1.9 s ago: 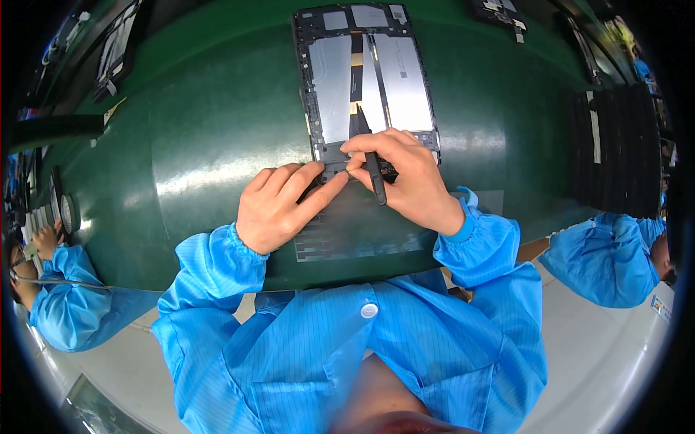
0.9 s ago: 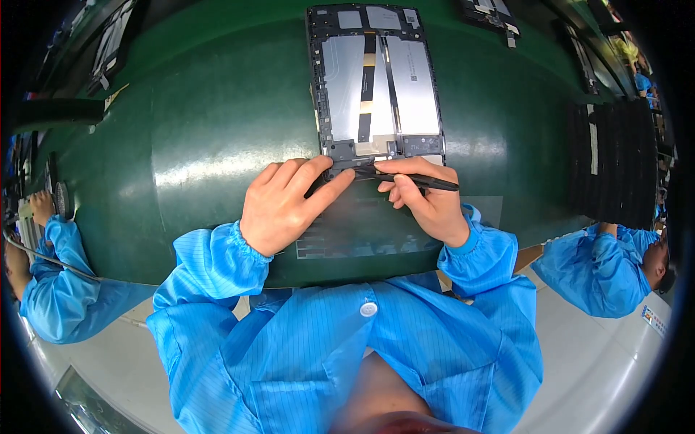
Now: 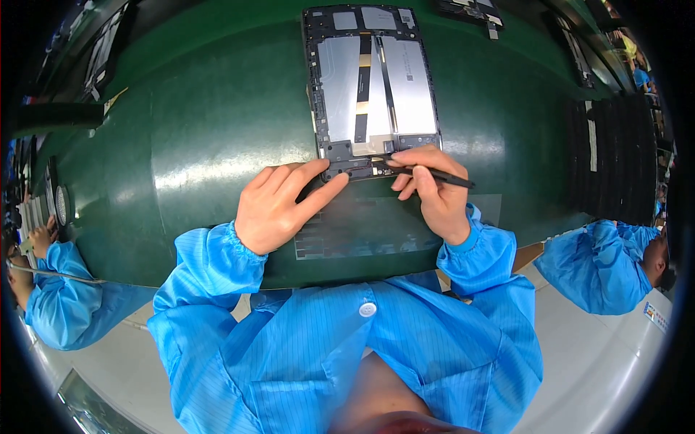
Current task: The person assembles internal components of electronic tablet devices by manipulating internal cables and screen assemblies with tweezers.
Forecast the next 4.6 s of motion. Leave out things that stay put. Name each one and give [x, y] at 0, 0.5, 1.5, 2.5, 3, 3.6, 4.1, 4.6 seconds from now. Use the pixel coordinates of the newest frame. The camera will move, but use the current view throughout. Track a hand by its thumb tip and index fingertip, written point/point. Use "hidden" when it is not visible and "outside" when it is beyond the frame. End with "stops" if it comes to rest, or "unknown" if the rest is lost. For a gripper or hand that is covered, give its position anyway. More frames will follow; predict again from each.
black tweezers: [430, 174] [399, 189] [399, 190] [378, 119] [376, 122] [377, 122] [381, 122] [402, 130]
left hand: [309, 199]/[340, 177] [310, 200]/[338, 178] [334, 246]/[356, 225] [315, 195]/[328, 182] unknown
right hand: [410, 167]/[395, 155] [379, 190]/[365, 174] [376, 200]/[385, 189] [358, 121]/[362, 123] [356, 123]/[364, 127] [355, 123]/[362, 125] [361, 124]/[367, 127] [387, 131]/[390, 129]

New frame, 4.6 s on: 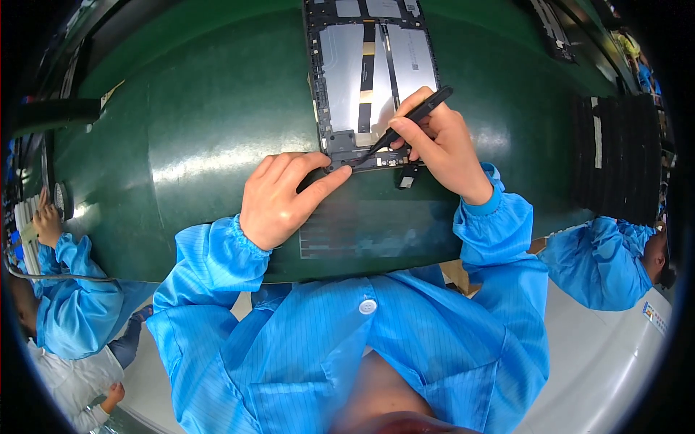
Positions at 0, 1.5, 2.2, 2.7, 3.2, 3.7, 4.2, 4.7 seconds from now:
black tweezers: [407, 122] [415, 118] [447, 112] [473, 81] [468, 86] [477, 89] [472, 80] [464, 83]
open tablet assembly: [372, 78] [368, 74] [370, 68] [174, 4] [155, 10] [128, 20] stops
left hand: [315, 191]/[344, 169] [327, 182]/[352, 163] [338, 149]/[307, 85] [141, 72]/[131, 58] [131, 57]/[116, 62] outside outside outside
right hand: [392, 122]/[396, 120] [397, 116]/[405, 119] [472, 99]/[451, 98] [489, 80]/[471, 72] [478, 78]/[458, 73] [475, 75]/[449, 65] [473, 70]/[446, 56] [466, 71]/[440, 60]

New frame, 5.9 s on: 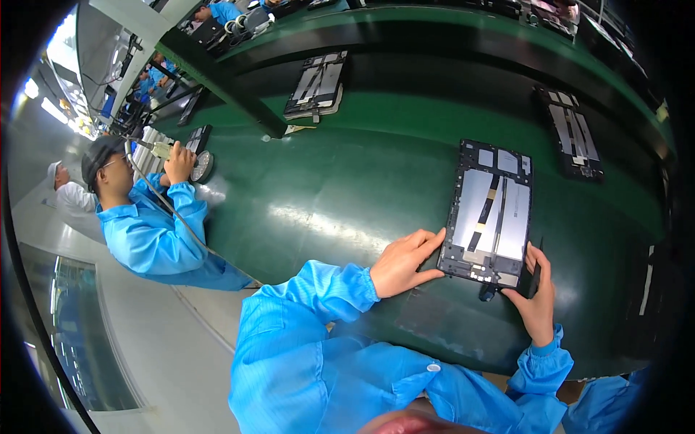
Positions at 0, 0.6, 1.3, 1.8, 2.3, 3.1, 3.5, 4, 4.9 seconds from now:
black tweezers: [536, 271] [539, 268] [553, 270] [496, 269] [485, 267] [483, 263] [479, 264] [477, 266] [498, 285]
left hand: [436, 275]/[443, 230] [443, 275]/[448, 222] [443, 278]/[448, 229] [437, 276]/[448, 259] [451, 276]/[453, 267] [447, 276]/[449, 269] [428, 280]/[449, 272] [423, 277]/[451, 273] [429, 274]/[448, 267]
right hand: [505, 293]/[531, 246] [510, 289]/[535, 244] [535, 275]/[547, 252] [482, 272]/[484, 252] [469, 275]/[470, 257] [467, 274]/[469, 251] [466, 273]/[468, 250] [464, 270]/[467, 248] [484, 282]/[481, 268]

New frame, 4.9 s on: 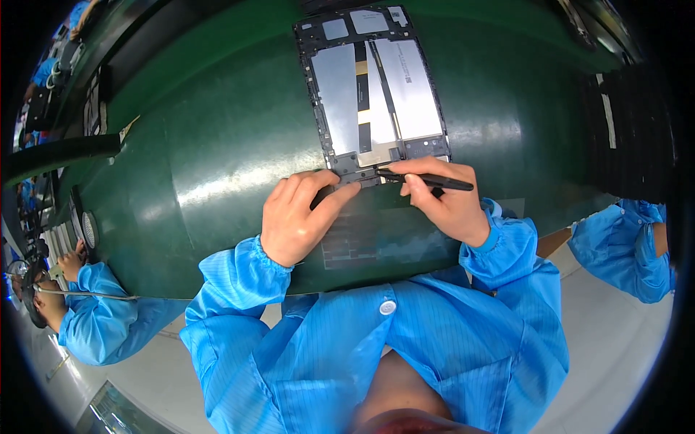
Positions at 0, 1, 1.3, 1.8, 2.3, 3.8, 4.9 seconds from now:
black tweezers: [426, 180] [428, 233] [446, 211] [430, 209] [439, 202] [422, 211] [380, 119]
clear plastic sheet with tape strips: [413, 235] [424, 227] [431, 213] [425, 204] [425, 202] [435, 209] [428, 210]
left hand: [332, 202]/[350, 185] [334, 223]/[356, 206] [363, 251]/[381, 239] [366, 245]/[385, 233] [371, 250]/[386, 236] [355, 260]/[379, 246] [328, 208]/[337, 194]
right hand: [405, 184]/[392, 168] [415, 235]/[401, 224] [435, 217]/[420, 209] [427, 212]/[416, 203] [435, 200]/[421, 198] [403, 223]/[409, 210] [361, 127]/[368, 125]

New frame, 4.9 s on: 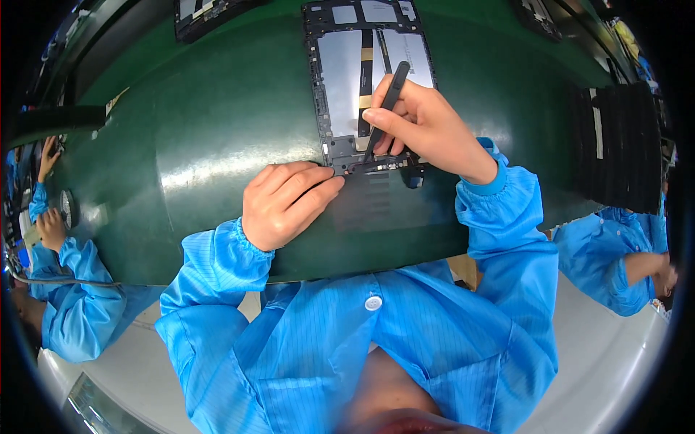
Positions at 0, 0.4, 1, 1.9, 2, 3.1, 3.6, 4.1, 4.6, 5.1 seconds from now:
black tweezers: [386, 109] [364, 109] [365, 112] [377, 116] [381, 118] [412, 125] [419, 128] [421, 128] [473, 104] [434, 94]
open tablet assembly: [371, 85] [369, 79] [366, 81] [375, 85] [374, 85] [369, 84] [379, 89] [375, 85] outside outside
open tablet assembly: [212, 14] [212, 14] [212, 14] [212, 14] [212, 14] [212, 14] [212, 14] [212, 14] [212, 14] [126, 33]
left hand: [322, 193]/[335, 179] [316, 185]/[328, 170] [315, 183]/[325, 170] [320, 186]/[349, 174] [321, 185]/[349, 173] [317, 191]/[351, 172] [326, 190]/[360, 172] [326, 187]/[350, 169] [331, 61]/[338, 32] [152, 24]/[134, 21]
right hand: [367, 115]/[371, 113] [346, 115]/[349, 113] [345, 115]/[350, 113] [359, 120]/[366, 119] [364, 119]/[371, 118] [392, 129]/[399, 127] [400, 131]/[407, 130] [403, 123]/[410, 126] [469, 99]/[447, 81] [424, 87]/[415, 71]

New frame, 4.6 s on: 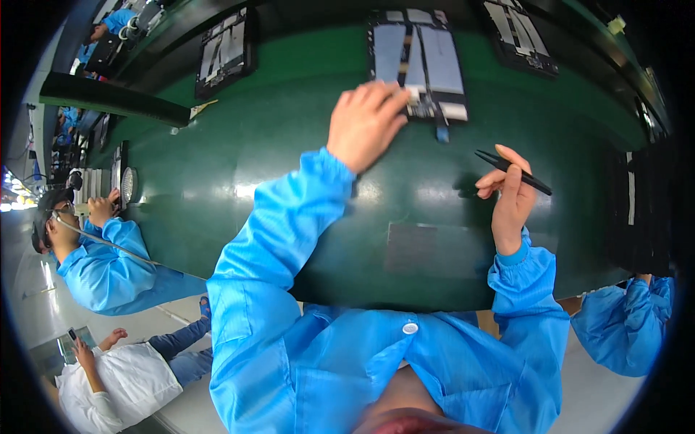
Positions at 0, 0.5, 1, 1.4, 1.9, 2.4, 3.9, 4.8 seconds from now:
black tweezers: [514, 171] [482, 160] [482, 161] [485, 158] [511, 152] [511, 199] [437, 208] [433, 205]
open tablet assembly: [417, 65] [354, 17] stops
open tablet assembly: [225, 50] [215, 49] [234, 47] [272, 77] [436, 146] stops
left hand: [399, 120]/[407, 95] [240, 48]/[223, 41] [219, 63]/[217, 77] [225, 112]/[229, 107] [377, 171]/[373, 152] [385, 229]/[385, 179] [400, 225]/[403, 219] [400, 227]/[397, 216]
right hand: [511, 166]/[494, 148] [474, 153]/[468, 137] [471, 152]/[464, 136] [475, 151]/[469, 137] [490, 151]/[502, 122] [475, 222]/[498, 173] [420, 219]/[414, 197] [416, 220]/[410, 192]

